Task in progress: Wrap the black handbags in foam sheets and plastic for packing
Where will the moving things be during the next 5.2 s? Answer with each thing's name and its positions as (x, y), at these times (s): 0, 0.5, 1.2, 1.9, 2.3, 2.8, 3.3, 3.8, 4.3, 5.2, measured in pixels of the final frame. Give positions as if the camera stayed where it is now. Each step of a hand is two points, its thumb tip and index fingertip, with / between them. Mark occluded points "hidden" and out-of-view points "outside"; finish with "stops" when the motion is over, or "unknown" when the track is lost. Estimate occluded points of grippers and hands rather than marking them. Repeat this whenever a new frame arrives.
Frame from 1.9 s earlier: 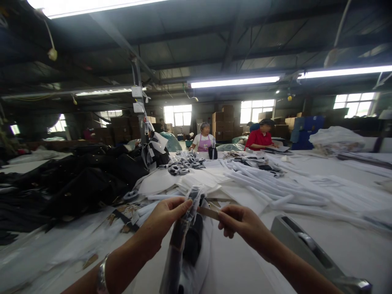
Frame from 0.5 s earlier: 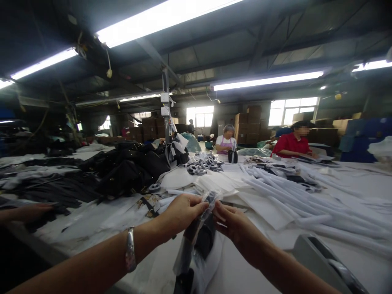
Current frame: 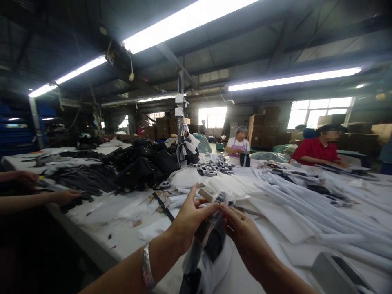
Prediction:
black handbag wrapped in foam and plastic: (209, 247) (210, 248) (215, 249) (220, 254) (222, 254) (215, 258) (219, 251) (220, 251) (217, 249) (216, 250)
strip of clear tape: hidden hidden hidden hidden hidden hidden hidden outside outside (222, 209)
left hand: (219, 201)/(200, 185) (220, 206)/(216, 200) (221, 206)/(222, 201) (216, 215)/(218, 199) (212, 216)/(216, 199) (223, 209)/(222, 206) (221, 205)/(216, 201) (220, 205)/(216, 202) (221, 205)/(217, 202) (225, 217)/(227, 208)
right hand: (221, 205)/(215, 207) (230, 214)/(224, 213) (222, 208)/(220, 215) (218, 208)/(215, 211) (219, 210)/(214, 205) (218, 209)/(213, 204) outside outside outside (224, 211)/(234, 197)

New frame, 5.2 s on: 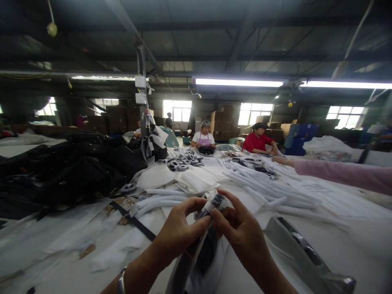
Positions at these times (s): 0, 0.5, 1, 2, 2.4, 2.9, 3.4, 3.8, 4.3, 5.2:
black handbag wrapped in foam and plastic: (203, 253) (205, 252) (209, 249) (208, 232) (202, 248) stops
brown and white hang tag with string: hidden hidden hidden hidden (124, 210) (130, 201) (129, 181) (182, 200) (202, 231) (224, 237)
left hand: (215, 217)/(213, 205) (214, 212)/(214, 209) (215, 208)/(215, 209) (190, 251)/(193, 234) (136, 195)/(136, 193) (140, 182)/(139, 180) (135, 147)/(136, 146) (172, 147)/(172, 149) (202, 163)/(198, 168) (215, 217)/(216, 211)
right hand: (213, 210)/(217, 192) (219, 215)/(220, 192) (230, 221)/(242, 195) unknown

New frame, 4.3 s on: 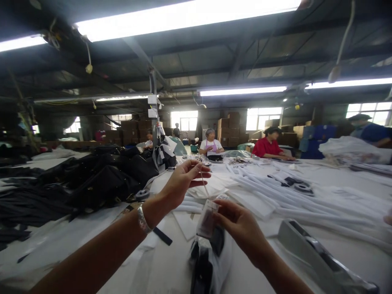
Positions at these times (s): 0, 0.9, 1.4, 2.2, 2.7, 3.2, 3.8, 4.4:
brown and white hang tag with string: (208, 219) (228, 227) (248, 218) (231, 228) (237, 214) (245, 228) (235, 228) (230, 228)
left hand: (206, 164)/(204, 169) (220, 211)/(221, 206) (220, 200)/(218, 202) (227, 185)/(222, 193) (222, 185)/(218, 190) (222, 186)/(216, 193) (225, 192)/(225, 192) (227, 186)/(230, 185)
right hand: (213, 213)/(211, 203) (246, 213)/(240, 203) (251, 212)/(242, 203) (239, 231)/(230, 220) (240, 218)/(235, 213) (244, 231)/(241, 224) (246, 226)/(246, 221) (239, 241)/(237, 228)

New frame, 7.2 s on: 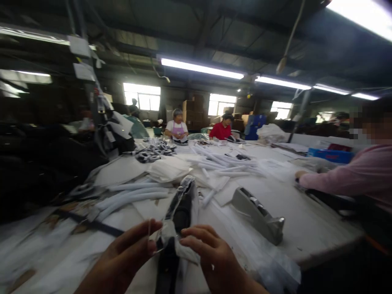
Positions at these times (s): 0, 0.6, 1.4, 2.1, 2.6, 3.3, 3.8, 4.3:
black handbag wrapped in foam and plastic: (178, 233) (178, 233) (178, 233) (178, 233) (178, 233) (178, 233) (166, 242) (159, 234)
brown and white hang tag with string: (185, 249) (188, 249) (175, 240) (173, 244) (168, 240) (143, 244) hidden hidden
right hand: (199, 257)/(179, 246) (192, 249)/(190, 246) (170, 230)/(162, 236) (173, 239)/(157, 237) (169, 234)/(165, 235) (182, 237)/(171, 236) (187, 244)/(179, 243) (187, 227)/(177, 232)

